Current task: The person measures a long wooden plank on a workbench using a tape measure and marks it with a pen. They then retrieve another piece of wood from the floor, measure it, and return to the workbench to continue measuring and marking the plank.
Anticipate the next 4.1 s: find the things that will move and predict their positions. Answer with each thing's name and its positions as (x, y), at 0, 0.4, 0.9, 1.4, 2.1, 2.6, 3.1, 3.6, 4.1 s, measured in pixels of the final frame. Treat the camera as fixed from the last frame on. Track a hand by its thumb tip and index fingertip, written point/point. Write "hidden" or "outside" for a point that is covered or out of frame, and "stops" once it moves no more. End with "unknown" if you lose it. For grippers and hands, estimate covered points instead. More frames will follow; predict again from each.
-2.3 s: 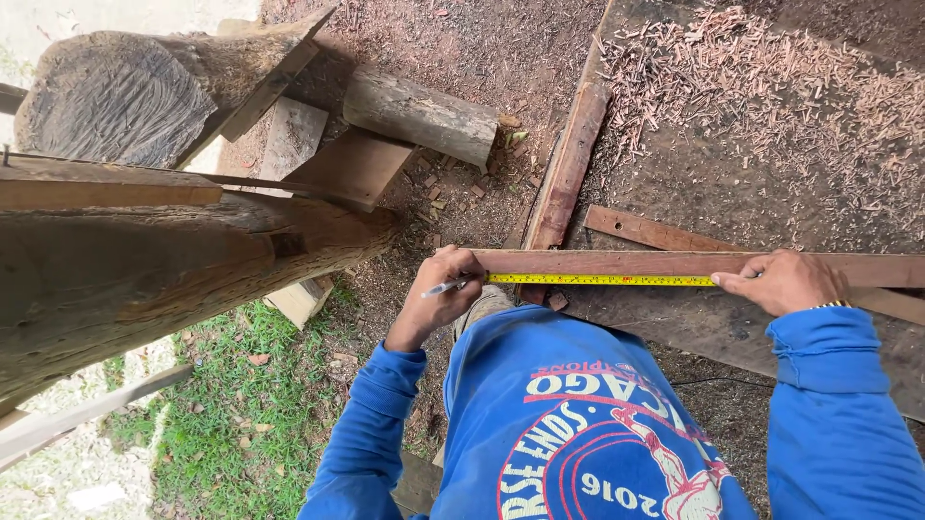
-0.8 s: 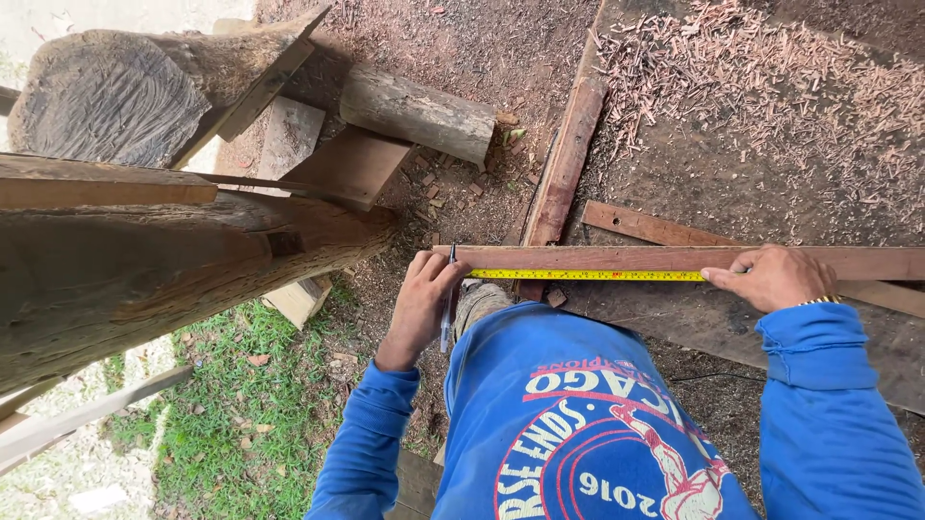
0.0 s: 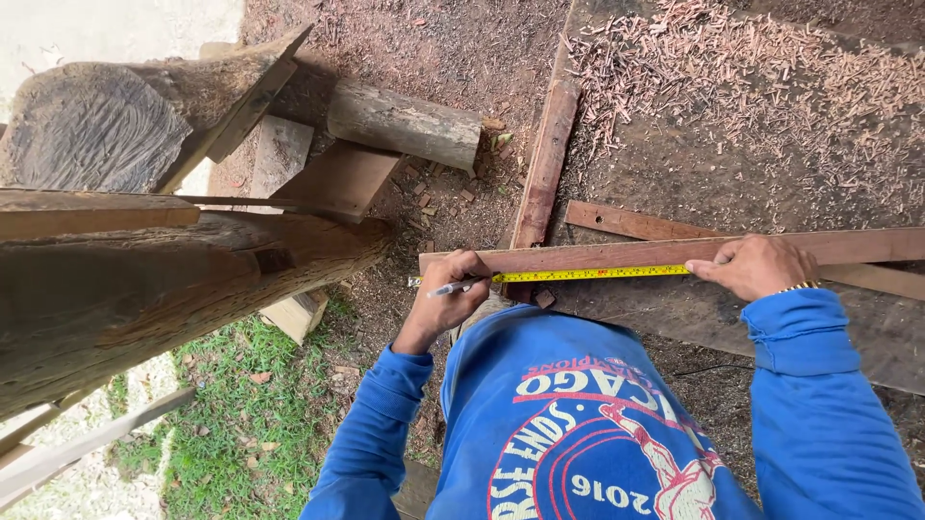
yellow tape measure: (567, 274) (564, 274) (561, 274) (557, 273) (554, 273) (547, 274) (546, 274) stops
left hand: (483, 285)/(483, 279) (482, 283)/(481, 277) (489, 281)/(486, 269) (463, 292)/(468, 275) (462, 291)/(467, 276) (482, 272)/(479, 266) (497, 280)/(493, 277) (492, 280)/(489, 275) (474, 293)/(477, 276)
right hand: (690, 269)/(719, 272) (687, 270)/(716, 273) (683, 271)/(711, 277) (680, 273)/(708, 276) (676, 271)/(702, 275) (671, 273)/(697, 277) (667, 271)/(692, 274) stops

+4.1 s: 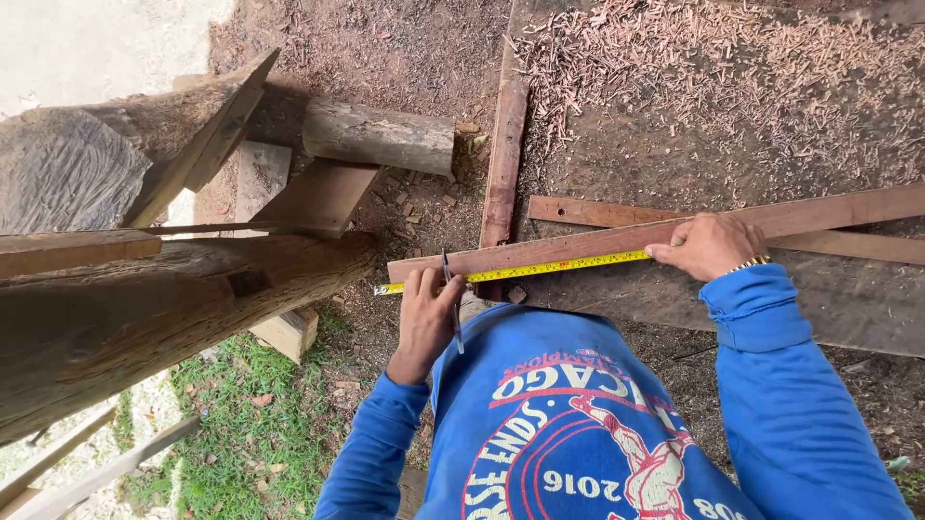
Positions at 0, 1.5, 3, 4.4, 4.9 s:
gray pen with black tip: (452, 300) (480, 285) (412, 304) (392, 315) (393, 314)
left hand: (462, 296)/(463, 279) (512, 276)/(507, 272) (423, 293)/(418, 280) (395, 301)/(398, 284) (395, 296)/(397, 283)
right hand: (649, 255)/(676, 254) (647, 262)/(674, 262) (640, 263)/(667, 266) (632, 266)/(657, 264) (630, 266)/(658, 264)

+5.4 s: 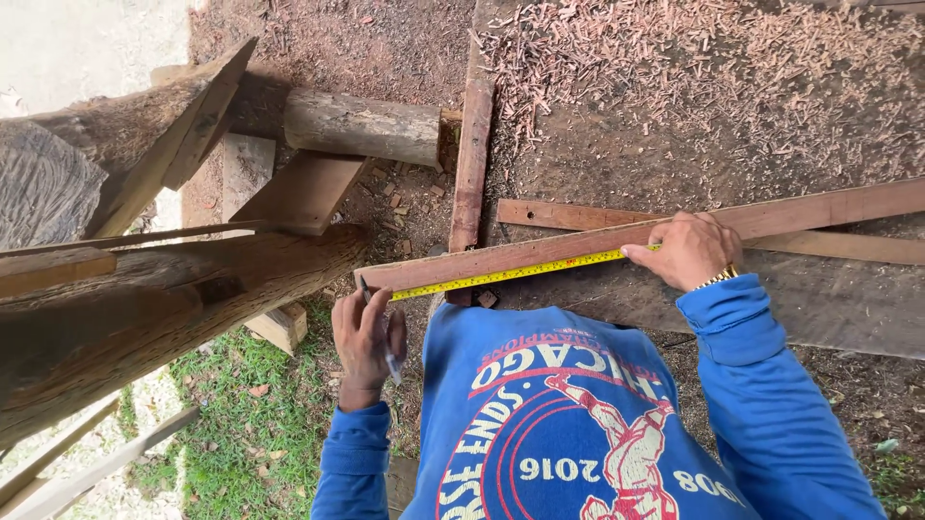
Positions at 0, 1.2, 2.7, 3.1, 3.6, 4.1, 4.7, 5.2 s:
gray pen with black tip: (382, 332) (475, 291) (402, 301) (406, 303) (494, 274) (500, 284) (468, 280) (394, 314)
left hand: (396, 309)/(389, 284) (497, 283)/(497, 279) (407, 300)/(410, 279) (423, 296)/(415, 279) (528, 266)/(526, 264) (522, 278)/(521, 273) (501, 262)/(503, 256) (408, 303)/(403, 289)

